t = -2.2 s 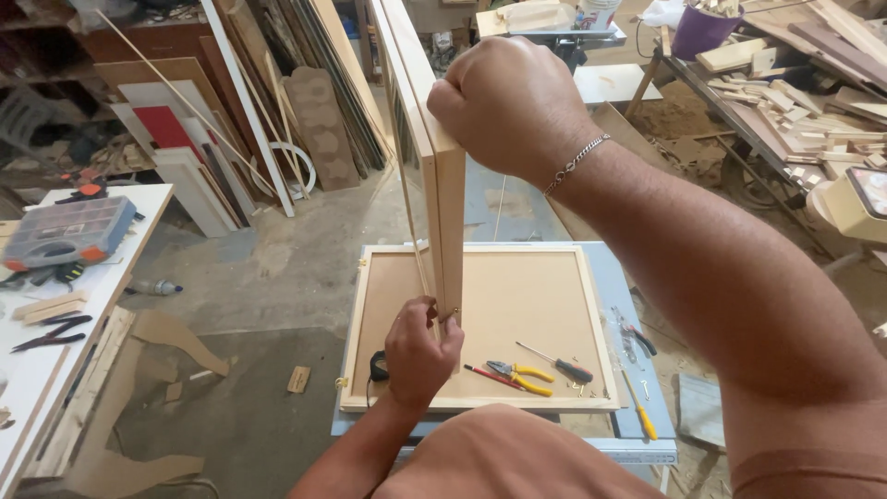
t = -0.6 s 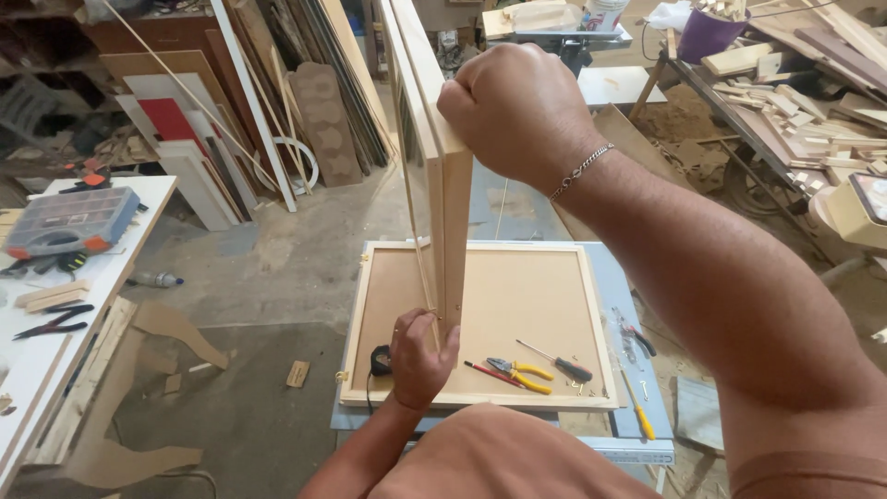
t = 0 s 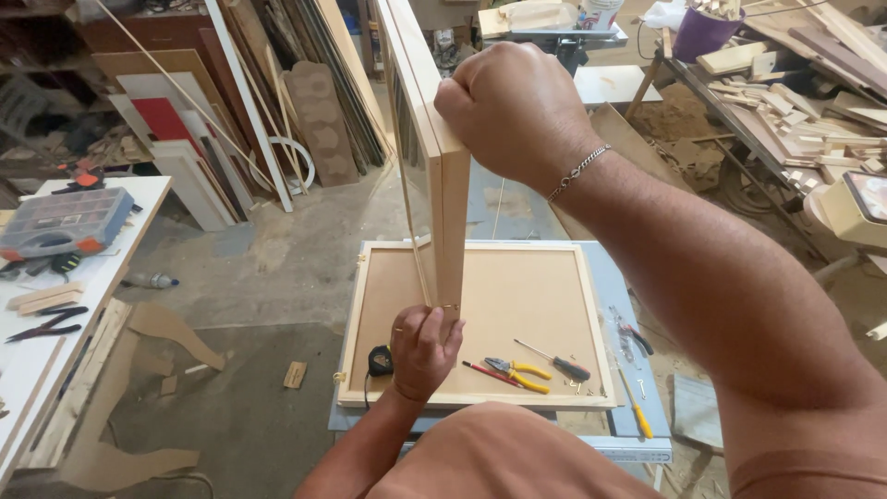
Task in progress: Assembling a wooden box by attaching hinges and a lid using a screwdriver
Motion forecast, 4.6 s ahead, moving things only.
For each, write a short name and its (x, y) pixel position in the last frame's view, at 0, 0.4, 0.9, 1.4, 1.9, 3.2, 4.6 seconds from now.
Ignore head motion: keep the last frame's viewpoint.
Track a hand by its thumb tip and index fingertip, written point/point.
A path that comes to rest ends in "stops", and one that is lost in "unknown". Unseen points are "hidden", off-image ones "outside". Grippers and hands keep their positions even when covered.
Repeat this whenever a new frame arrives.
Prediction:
left hand: (460, 320)/(439, 313) (459, 319)/(442, 312) (465, 318)/(440, 310) (456, 337)/(443, 326) (454, 338)/(442, 334) (435, 343)/(441, 350) (433, 337)/(440, 349)
right hand: (461, 89)/(497, 124) (457, 89)/(495, 119) (462, 85)/(502, 114) (470, 89)/(510, 115) (477, 97)/(521, 124) (478, 90)/(509, 111) (468, 88)/(503, 102)

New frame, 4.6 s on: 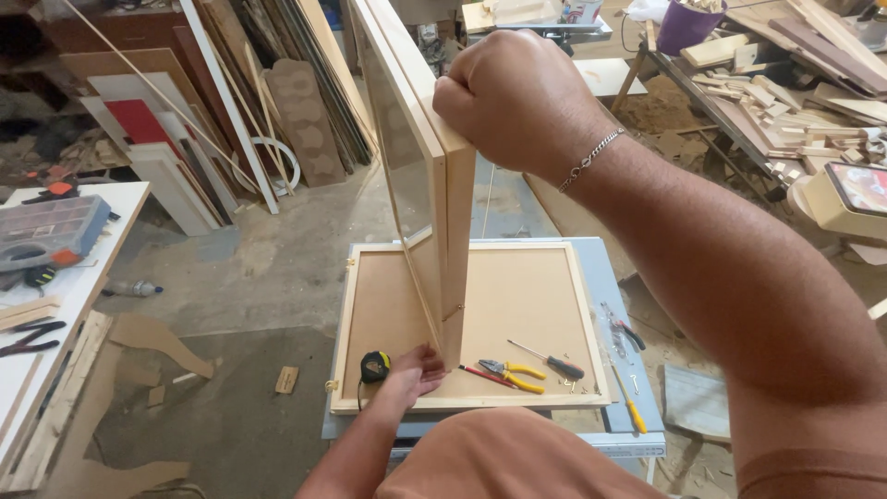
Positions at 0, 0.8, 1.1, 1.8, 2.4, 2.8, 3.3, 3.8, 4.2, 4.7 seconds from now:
wooden box with clear hinged lid: (432, 191) (432, 191) (431, 193) (438, 192) (432, 168) (428, 165) (430, 169) (434, 189) (441, 202) (451, 243)
left hand: (429, 343)/(436, 354) (426, 332)/(439, 350) (426, 335)/(441, 352) (418, 335)/(433, 354) (425, 330)/(435, 350) (425, 329)/(437, 350) (426, 331)/(438, 351) (428, 335)/(437, 351) (407, 300)/(391, 275) (486, 195)/(464, 118)
right hand: (464, 94)/(502, 109) (463, 92)/(503, 119) (461, 97)/(503, 121) (473, 96)/(514, 125) (466, 58)/(495, 88) (451, 47)/(480, 84) (455, 57)/(488, 85) (467, 87)/(508, 104) (469, 108)/(510, 133) (470, 112)/(504, 148)

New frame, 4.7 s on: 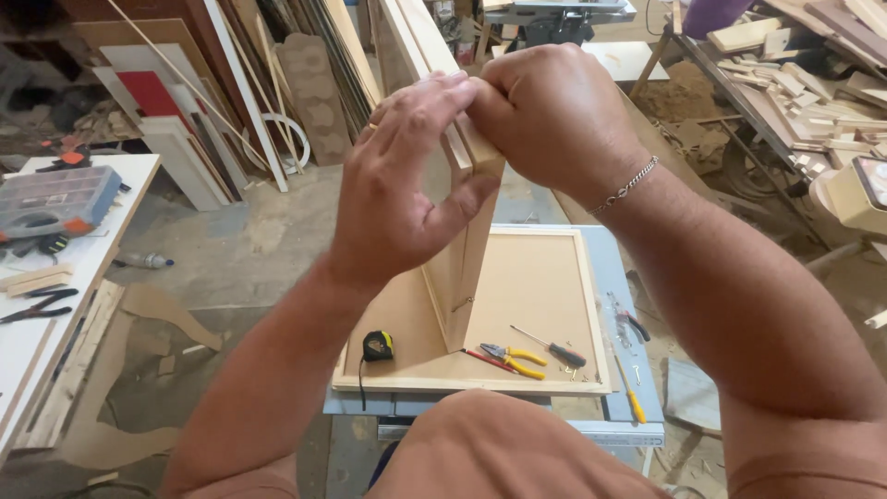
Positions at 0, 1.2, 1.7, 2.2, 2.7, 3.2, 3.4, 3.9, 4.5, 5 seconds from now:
wooden box with clear hinged lid: (455, 222) (492, 153) (459, 173) (457, 180) (461, 178) (469, 175) (468, 175) (479, 180) (484, 183) (501, 159)
left hand: (491, 172)/(471, 91) (524, 185)/(488, 113) (526, 172)/(489, 111) (514, 192)/(485, 115) (525, 171)/(489, 110) (527, 168)/(493, 111) (527, 167)/(492, 109) (527, 159)/(500, 108) (536, 181)/(510, 104) (534, 180)/(517, 92)
right hand: (480, 88)/(514, 126) (499, 310)/(493, 323) (484, 317)/(466, 313) (462, 313)/(481, 302) (471, 303)/(480, 301) (472, 304)/(484, 294) (473, 303)/(484, 297) (471, 305)/(486, 294) (477, 304)/(487, 293) (472, 314)/(489, 301)

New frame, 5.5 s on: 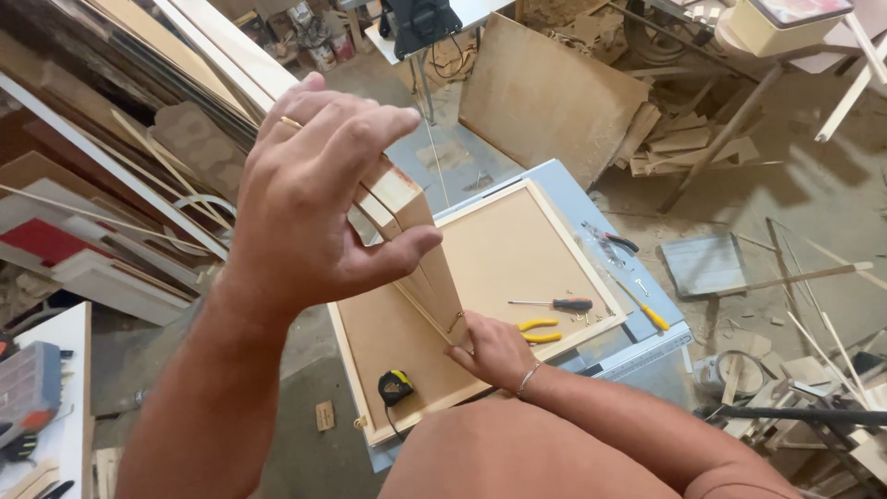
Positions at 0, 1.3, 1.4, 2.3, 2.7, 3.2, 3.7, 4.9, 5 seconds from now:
wooden box with clear hinged lid: (395, 222) (400, 225) (412, 236) (414, 265) (399, 267) (401, 266) (397, 278) stops
left hand: (439, 226)/(412, 126) (79, 280)/(138, 270) (113, 326)/(166, 304) (178, 377)/(201, 345) (213, 354)/(199, 359) (220, 364)/(208, 376) (219, 390)/(217, 395) (226, 378)/(206, 378) (224, 377)/(206, 377)
right hand: (450, 350)/(462, 329) (561, 205)/(568, 163) (559, 203)/(563, 163) (510, 208)/(499, 173) (527, 200)/(533, 148) (421, 248)/(416, 238) (421, 261)/(422, 256) (425, 271)/(434, 263) (427, 269)/(434, 261)

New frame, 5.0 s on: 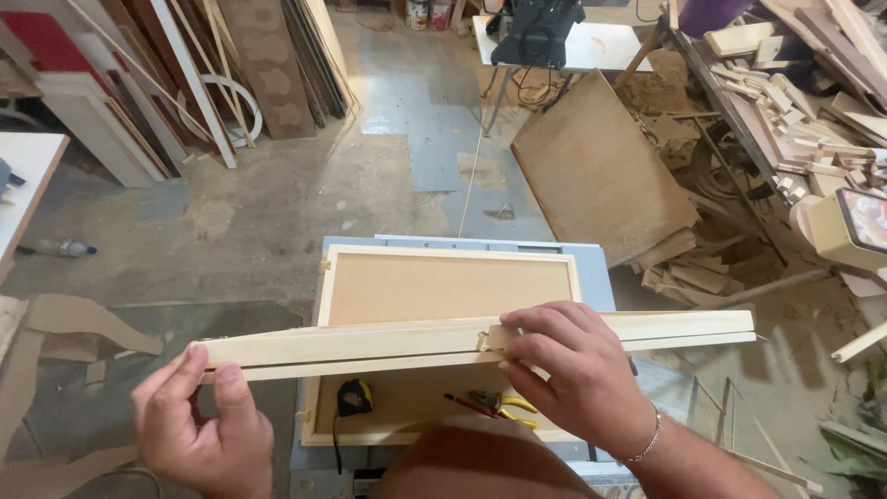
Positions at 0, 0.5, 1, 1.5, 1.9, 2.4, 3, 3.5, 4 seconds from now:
left hand: (221, 363)/(197, 350) (227, 360)/(202, 350) (226, 353)/(203, 345) (227, 357)/(202, 347) (228, 359)/(203, 349) (228, 353)/(203, 343) (231, 351)/(206, 339) stops
right hand: (502, 358)/(517, 356) (473, 371)/(497, 366) (498, 365)/(511, 365) (488, 360)/(512, 360) (496, 346)/(515, 355) (503, 330)/(519, 336) (503, 345)/(511, 339) (504, 337)/(505, 341) (503, 330)/(505, 333)

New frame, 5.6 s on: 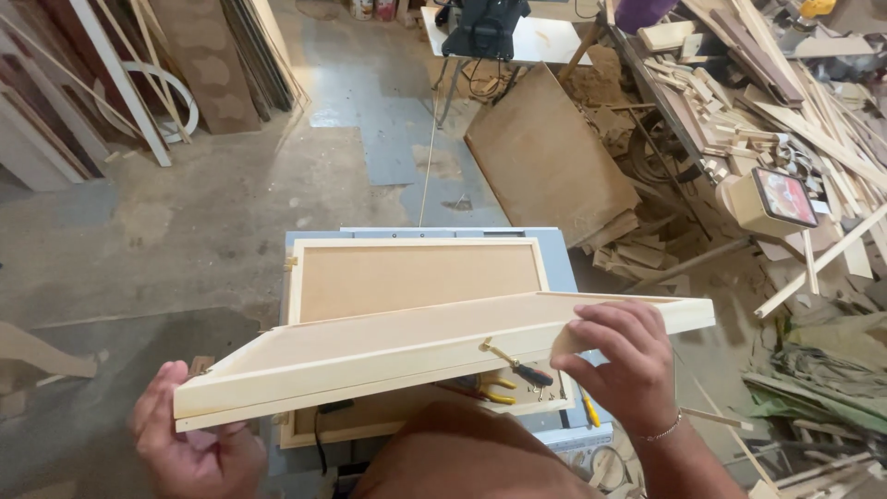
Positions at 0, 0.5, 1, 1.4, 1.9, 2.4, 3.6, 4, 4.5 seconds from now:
wooden box with clear hinged lid: (450, 347) (424, 326) (437, 328) (449, 338) (448, 331) (445, 322) (443, 320) (451, 323) (459, 339)
right hand: (547, 362)/(573, 330) (676, 298)/(697, 282) (678, 302)/(699, 283) (693, 314)/(699, 306) (700, 298)/(700, 306) (697, 294)/(699, 298) (700, 295)/(695, 296) (702, 296)/(710, 286) (501, 370)/(511, 336)

